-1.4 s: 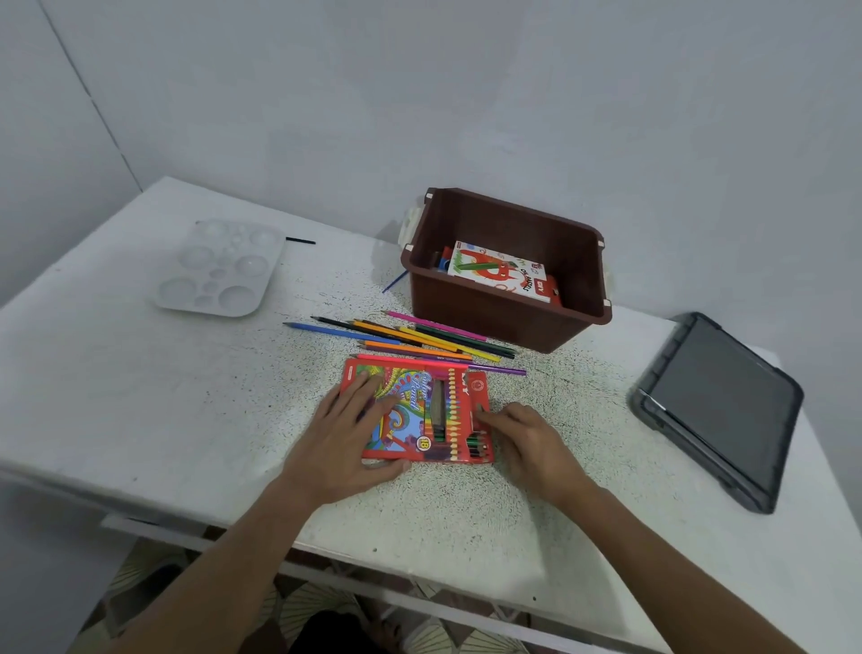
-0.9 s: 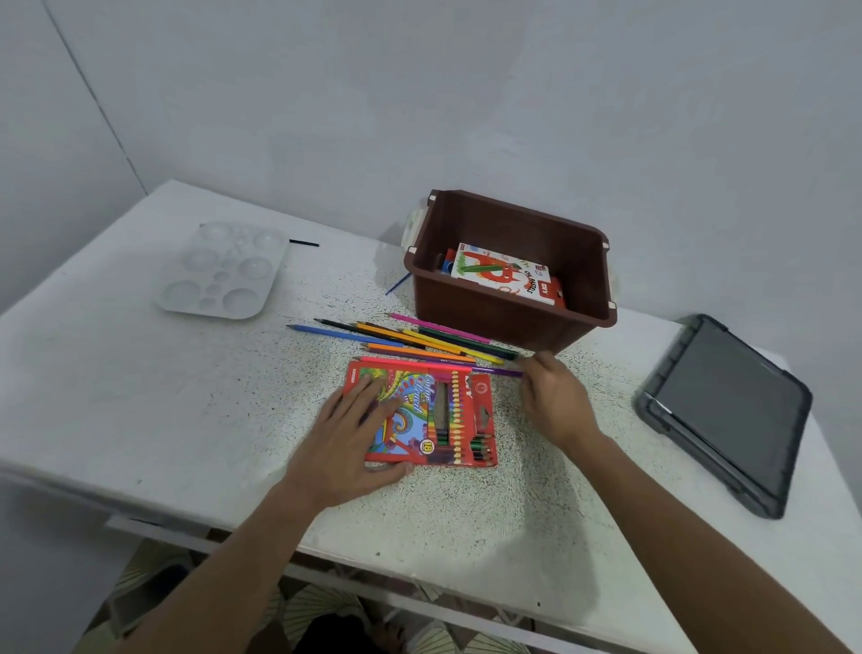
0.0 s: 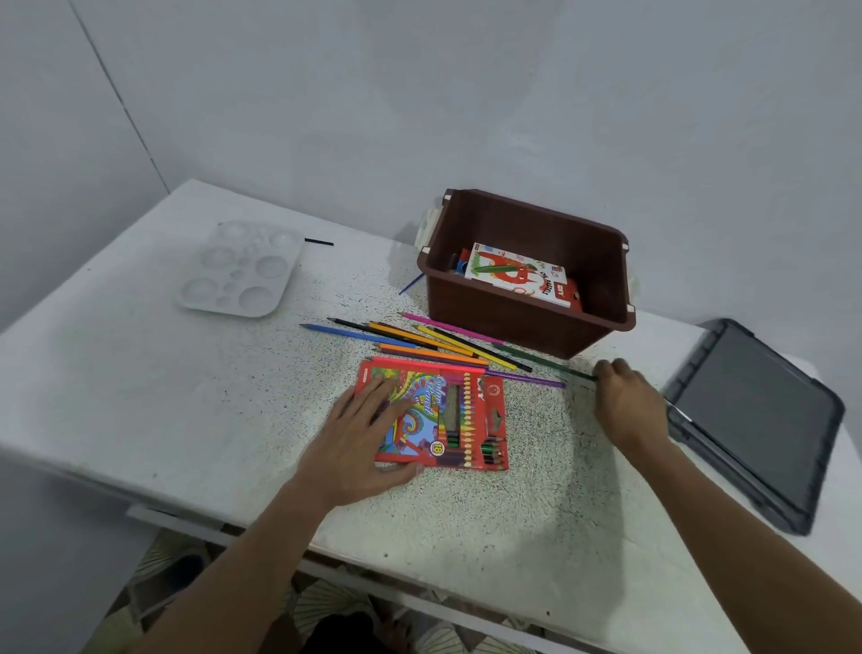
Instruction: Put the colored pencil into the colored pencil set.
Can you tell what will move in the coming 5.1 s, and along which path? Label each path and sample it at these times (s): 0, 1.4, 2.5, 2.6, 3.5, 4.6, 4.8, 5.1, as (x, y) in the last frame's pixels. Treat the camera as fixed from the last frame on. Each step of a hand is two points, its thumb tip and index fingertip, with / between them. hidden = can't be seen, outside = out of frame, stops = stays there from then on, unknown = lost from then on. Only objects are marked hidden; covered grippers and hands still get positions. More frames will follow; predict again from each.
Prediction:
dark green pencil: (543, 361) (502, 433) hidden hidden hidden hidden hidden hidden
blue pencil: (354, 334) (354, 334) (371, 339) (374, 339) (448, 366) (540, 418) (510, 421) (456, 423)
left hand: (421, 463)/(408, 399) (423, 466)/(409, 399) (339, 339)/(345, 327) (341, 346)/(343, 329) (465, 380)/(466, 377) (412, 439)/(398, 388) stops
right hand: (615, 396)/(608, 381) (526, 458)/(521, 432) (507, 449)/(505, 426) (507, 450)/(506, 426) (498, 450)/(523, 410) (601, 440)/(594, 408) (538, 452)/(536, 411) (501, 469)/(506, 418)

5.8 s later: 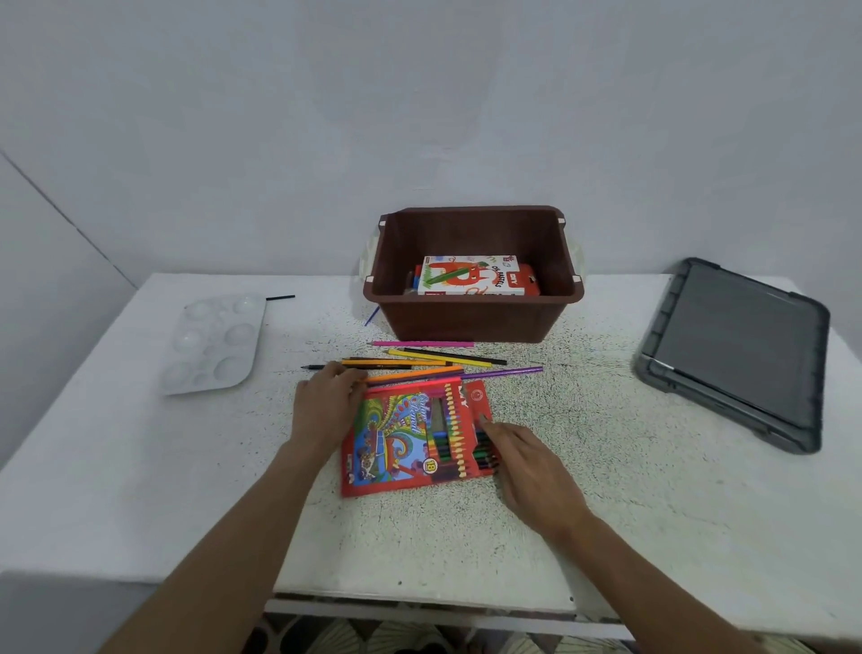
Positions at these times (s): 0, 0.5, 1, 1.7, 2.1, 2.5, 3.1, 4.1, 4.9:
red colored pencil box: (416, 438) (416, 438) (416, 438) (426, 436) (425, 434) (426, 436) (441, 449) stops
bright orange pencil: (408, 376) (415, 371) (381, 387) (517, 399) (528, 420) (536, 419) (499, 439) (461, 440) (460, 436)
left hand: (363, 380)/(360, 372) (372, 388)/(364, 368) (434, 401)/(431, 395) (398, 429)/(373, 397) (394, 454)/(358, 406) (397, 460)/(360, 415) (410, 474)/(377, 421) (405, 441)/(376, 415) (350, 417)/(351, 392)
right hand: (494, 469)/(484, 420) (492, 470)/(484, 418) (495, 439)/(490, 405) (568, 426)/(566, 415) (593, 431)/(589, 412) (601, 439)/(598, 413) (543, 462)/(526, 434) (511, 445)/(500, 432) (509, 437)/(500, 419)

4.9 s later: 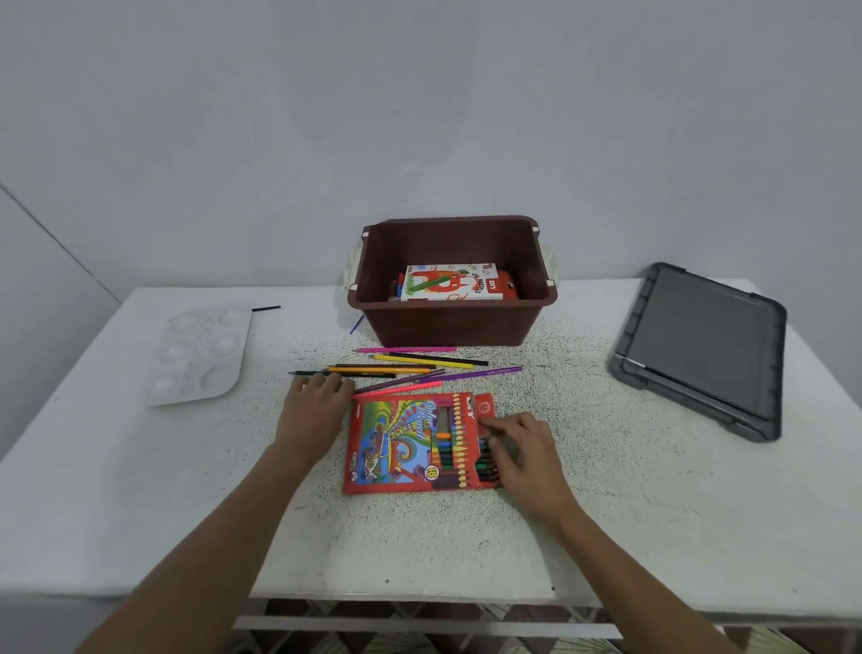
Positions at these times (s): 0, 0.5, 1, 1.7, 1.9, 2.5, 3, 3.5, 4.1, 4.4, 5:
neon coral pink pencil: (395, 391) (360, 353) (390, 393) (540, 414) (512, 425) (442, 437) (443, 436) hidden hidden hidden hidden
purple pencil: (469, 375) (469, 375) (469, 375) (469, 375) (469, 375) (469, 375) (469, 375) (469, 381) (400, 370) (405, 375) (548, 397)
left hand: (336, 422)/(337, 398) (379, 389)/(373, 384) (443, 420)/(440, 408) (373, 451)/(353, 420) (373, 450)/(354, 421) (371, 451)/(354, 420) (411, 397)/(412, 385) (431, 392)/(436, 378) (449, 390)/(445, 383) (455, 401)/(445, 390) (376, 440)/(351, 411)
right hand: (491, 435)/(482, 418) (490, 424)/(487, 406) (461, 416)/(453, 408) (604, 422)/(602, 419) (556, 433)/(554, 424) (491, 439)/(481, 428) (492, 441)/(482, 423) (491, 437)/(482, 423) (471, 397)/(468, 382) (468, 399)/(465, 390) (614, 401)/(610, 391)

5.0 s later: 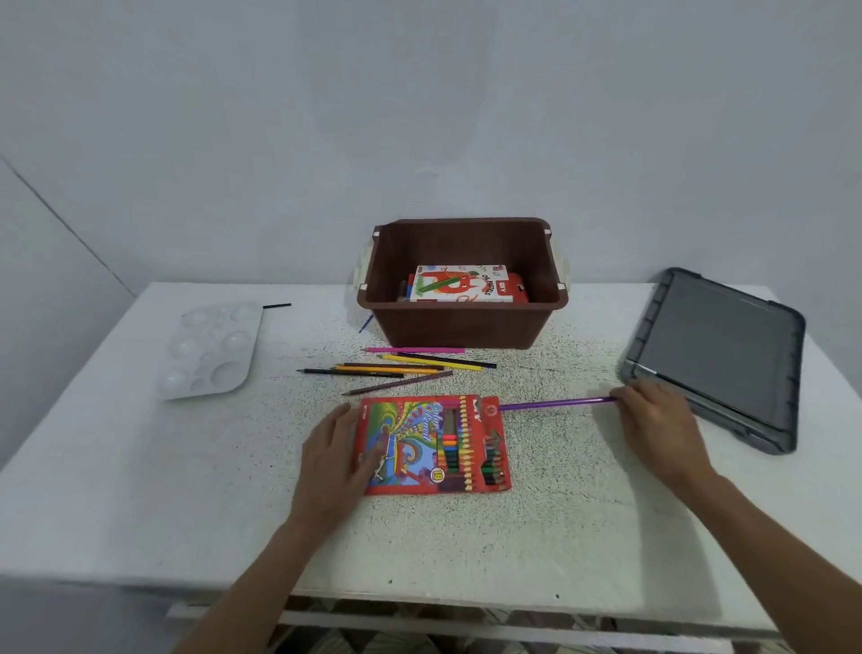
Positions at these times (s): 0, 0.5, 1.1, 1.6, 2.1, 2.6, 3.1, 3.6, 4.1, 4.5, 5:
purple pencil: (556, 402) (554, 387) (486, 424) hidden hidden hidden hidden hidden hidden hidden hidden
mauve pencil: (399, 383) (399, 383) (399, 383) (399, 383) (385, 376) (396, 352) (402, 376) (518, 401) (499, 411) hidden hidden
left hand: (382, 440)/(358, 410) (387, 448)/(366, 417) (387, 448)/(367, 417) (366, 423)/(356, 414) (382, 384)/(382, 374) (416, 377)/(413, 369) (448, 396)/(441, 392) (392, 419)/(379, 394) (382, 431)/(368, 403) (371, 411)/(361, 397) (338, 393)/(331, 378)
right hand: (624, 407)/(619, 397) (622, 385)/(620, 378) (501, 441)/(499, 421) (489, 440)/(487, 410) (488, 442)/(487, 411) (497, 420)/(494, 406) (473, 399)/(473, 386) (581, 410)/(578, 394) (542, 428)/(534, 402) (478, 466)/(478, 402) (480, 466)/(479, 404)

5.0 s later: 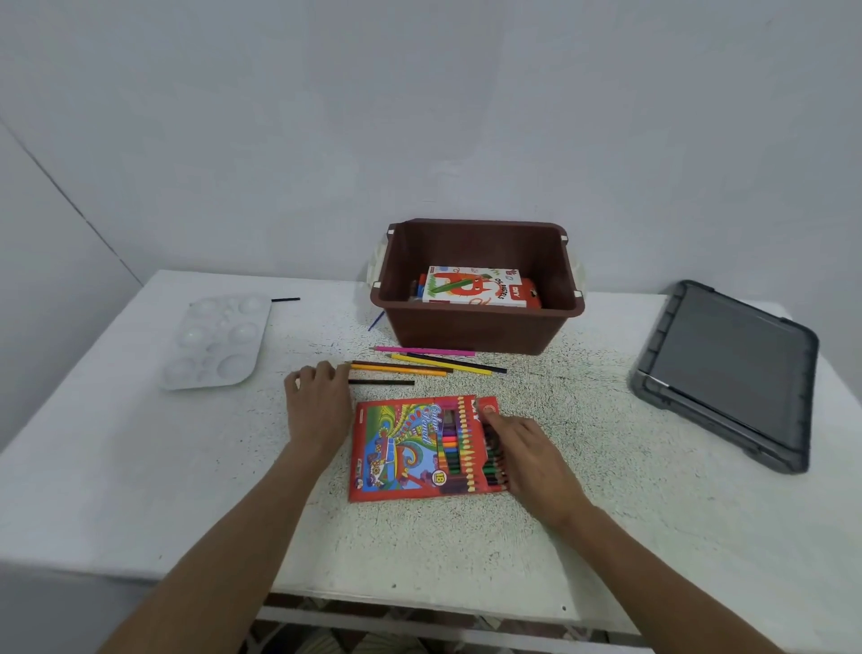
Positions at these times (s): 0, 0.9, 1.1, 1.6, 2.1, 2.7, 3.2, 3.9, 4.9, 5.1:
black pencil: (366, 382) (396, 376) (424, 390) (526, 399) (502, 409) hidden hidden hidden hidden hidden
golden yellow pencil: (395, 371) (395, 371) (395, 371) (395, 371) (395, 371) (395, 371) (388, 370) (387, 377) (391, 401) (443, 407)
left hand: (346, 391)/(339, 376) (422, 387)/(419, 379) (444, 403)/(438, 393) (385, 422)/(368, 398) (387, 426)/(369, 401) (385, 424)/(367, 400) (361, 388)/(355, 362) (366, 389)/(356, 378) (439, 411)/(431, 404) (415, 412)/(403, 401)
right hand: (487, 472)/(490, 409) (487, 408)/(486, 387) (479, 404)/(477, 387) (592, 414)/(585, 390) (543, 431)/(529, 395) (495, 424)/(490, 413) (494, 426)/(485, 416) (496, 427)/(485, 416) (464, 413)/(457, 402) (509, 417)/(503, 404)

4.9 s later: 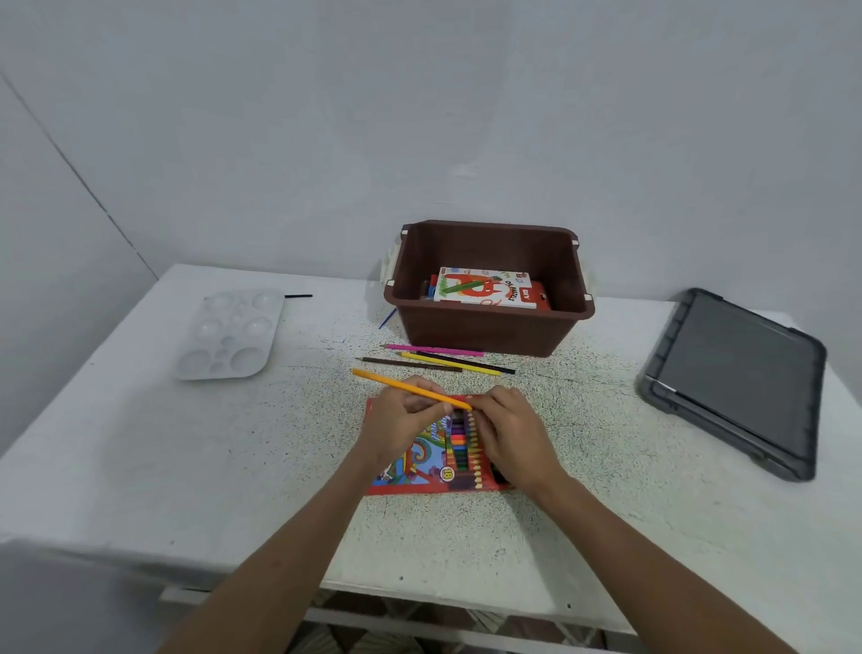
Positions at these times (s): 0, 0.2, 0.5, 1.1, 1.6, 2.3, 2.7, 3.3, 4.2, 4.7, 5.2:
golden yellow pencil: (412, 390) (458, 399) (545, 402) (499, 415) hidden hidden hidden hidden hidden hidden hidden
dark brown pencil: (409, 364) (409, 364) (409, 364) (409, 364) (409, 364) (416, 370) (413, 377) (405, 382) (548, 406) (498, 411) hidden
left hand: (449, 408)/(442, 401) (425, 409)/(413, 398) (389, 431)/(374, 403) (393, 435)/(374, 404) (382, 416)/(372, 402) (382, 378)/(387, 352) (383, 374)/(379, 366) (435, 392)/(434, 384) (402, 436)/(379, 403) (410, 447)/(379, 398) (409, 446)/(377, 399)
right hand: (474, 411)/(467, 400) (518, 417)/(511, 404) (612, 414)/(605, 405) (526, 433)/(519, 413) (501, 429)/(501, 399) (507, 432)/(501, 408) (508, 433)/(503, 407) (508, 426)/(507, 400) (614, 426)/(608, 404) (531, 437)/(526, 412) (494, 451)/(496, 406)

